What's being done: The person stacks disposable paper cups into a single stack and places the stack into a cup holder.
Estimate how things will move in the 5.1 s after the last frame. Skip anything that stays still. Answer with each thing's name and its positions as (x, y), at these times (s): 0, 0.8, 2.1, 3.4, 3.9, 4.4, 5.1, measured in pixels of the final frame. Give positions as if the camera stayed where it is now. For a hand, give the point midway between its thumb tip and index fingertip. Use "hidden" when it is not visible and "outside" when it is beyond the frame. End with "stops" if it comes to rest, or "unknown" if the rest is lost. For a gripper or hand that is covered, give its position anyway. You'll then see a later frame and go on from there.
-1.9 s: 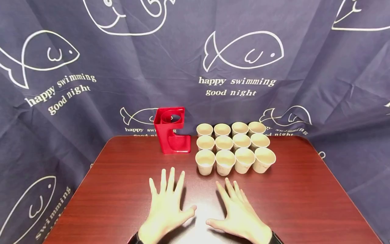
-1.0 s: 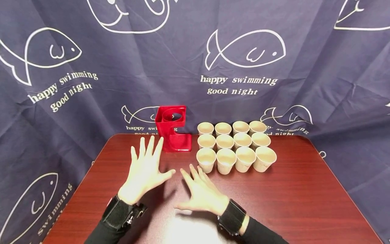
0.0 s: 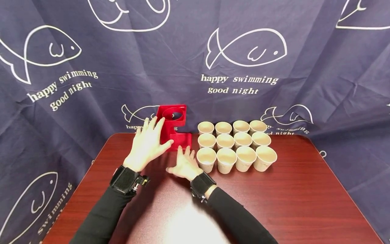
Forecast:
red plastic cup holder: (172, 127) (172, 127) (168, 139) (159, 158) (156, 163) (154, 165) (152, 166)
left hand: (163, 130) (163, 129) (155, 135) (143, 159) (139, 166) (137, 168) (129, 160)
right hand: (171, 159) (176, 159) (182, 160) (177, 183) (174, 187) (172, 190) (173, 193)

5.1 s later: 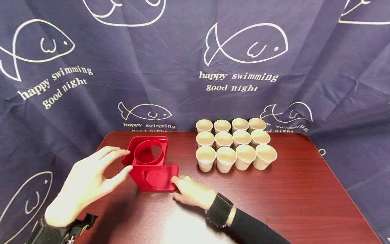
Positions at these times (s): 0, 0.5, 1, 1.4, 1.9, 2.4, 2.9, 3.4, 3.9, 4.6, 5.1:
left hand: (125, 160) (160, 203) (193, 204) (207, 199) (209, 202) (206, 200) (206, 200) (207, 189) (202, 166) (204, 158) (204, 162)
right hand: (171, 193) (190, 201) (220, 197) (226, 195) (227, 196) (225, 196) (227, 195) (231, 193) (242, 179) (257, 165) (259, 166)

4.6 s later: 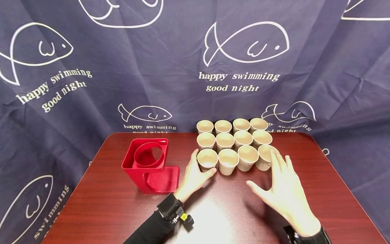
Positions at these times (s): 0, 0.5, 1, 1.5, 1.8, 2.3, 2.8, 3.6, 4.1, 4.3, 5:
white paper cup: (207, 161) (205, 164) (205, 177) (200, 191) (199, 199) (199, 203) stops
left hand: (204, 160) (205, 164) (206, 180) (201, 196) (199, 203) (200, 207) (200, 209) stops
right hand: (259, 167) (260, 168) (254, 171) (243, 181) (239, 186) (230, 192) (225, 198) (252, 178) (276, 160) (281, 157) (274, 154)

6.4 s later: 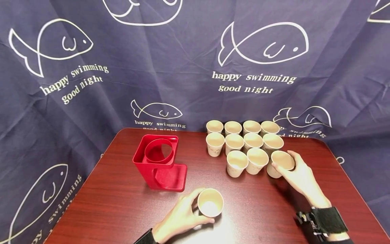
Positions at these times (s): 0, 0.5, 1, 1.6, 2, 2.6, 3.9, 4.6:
white paper cup: (210, 203) (210, 203) (211, 203) (212, 203) (216, 200) (216, 196) (216, 192) (216, 191)
white paper cup: (282, 163) (288, 167) (275, 172) (254, 182) (242, 185) (232, 182) (222, 185) (219, 187)
left hand: (211, 208) (211, 208) (211, 208) (214, 208) (217, 205) (220, 199) (219, 194) (217, 193)
right hand: (282, 159) (288, 163) (272, 170) (250, 182) (237, 186) (228, 181) (216, 186) (214, 187)

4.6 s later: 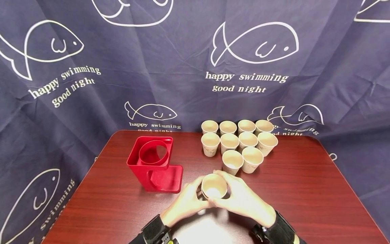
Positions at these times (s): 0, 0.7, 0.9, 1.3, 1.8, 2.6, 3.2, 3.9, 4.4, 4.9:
right hand: (210, 188) (208, 192) (208, 192) (210, 191) (221, 190) (259, 162) (267, 156) (256, 158) (253, 159) (256, 160)

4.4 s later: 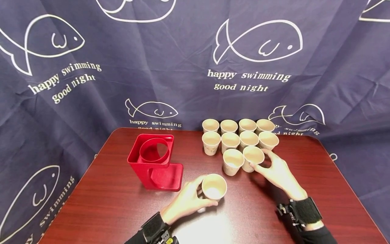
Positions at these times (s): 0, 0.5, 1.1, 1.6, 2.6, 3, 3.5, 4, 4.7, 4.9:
white paper cup: (253, 158) (255, 160) (259, 159) (254, 157) (233, 166) (224, 172) (218, 178) (216, 182) (215, 185) (215, 185)
right hand: (254, 158) (257, 159) (262, 158) (256, 156) (234, 168) (225, 173) (220, 181) (217, 184) (216, 188) (216, 189)

